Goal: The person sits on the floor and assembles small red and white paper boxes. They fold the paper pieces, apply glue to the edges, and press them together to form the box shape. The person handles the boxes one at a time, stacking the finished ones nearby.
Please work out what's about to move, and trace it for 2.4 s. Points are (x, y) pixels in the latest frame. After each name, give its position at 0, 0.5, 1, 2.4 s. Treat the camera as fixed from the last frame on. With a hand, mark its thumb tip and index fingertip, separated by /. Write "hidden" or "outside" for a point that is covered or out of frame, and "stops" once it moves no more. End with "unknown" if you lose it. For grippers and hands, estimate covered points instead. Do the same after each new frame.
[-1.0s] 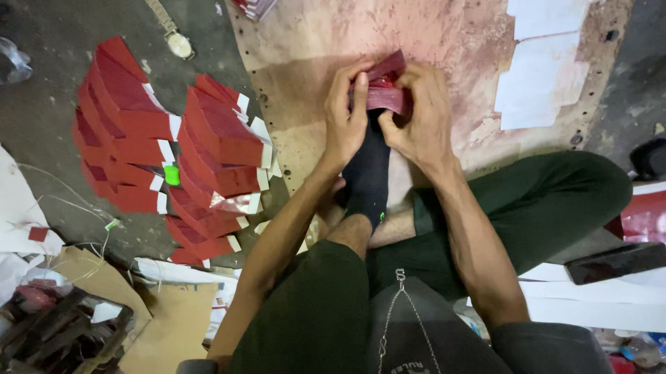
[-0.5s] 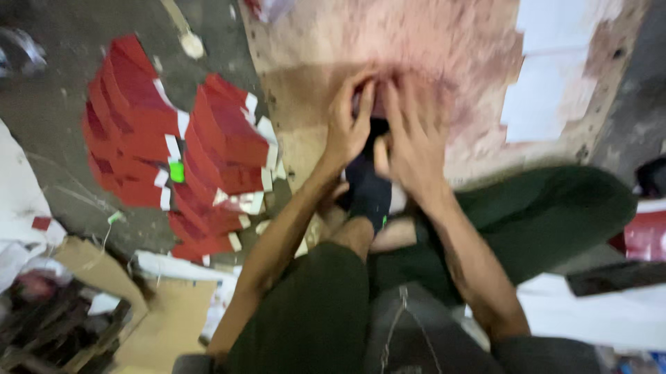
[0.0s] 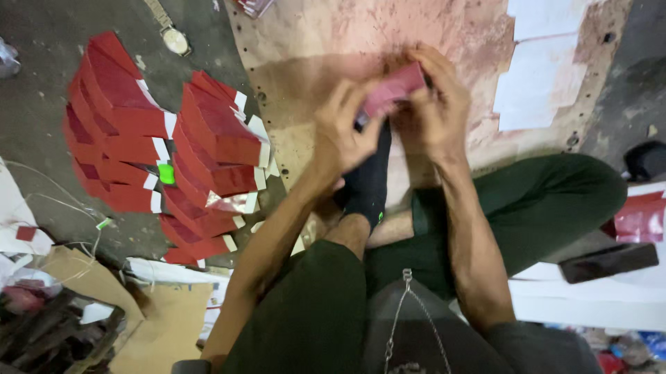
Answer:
red paper box piece: (392, 90) (380, 53) (388, 65) (415, 63)
left hand: (384, 119)/(379, 93) (384, 66)/(366, 52) (375, 75)/(370, 58) (370, 92)/(379, 85)
right hand: (432, 94)/(424, 78) (407, 46)/(423, 2) (404, 76)/(447, 35) (524, 17)/outside

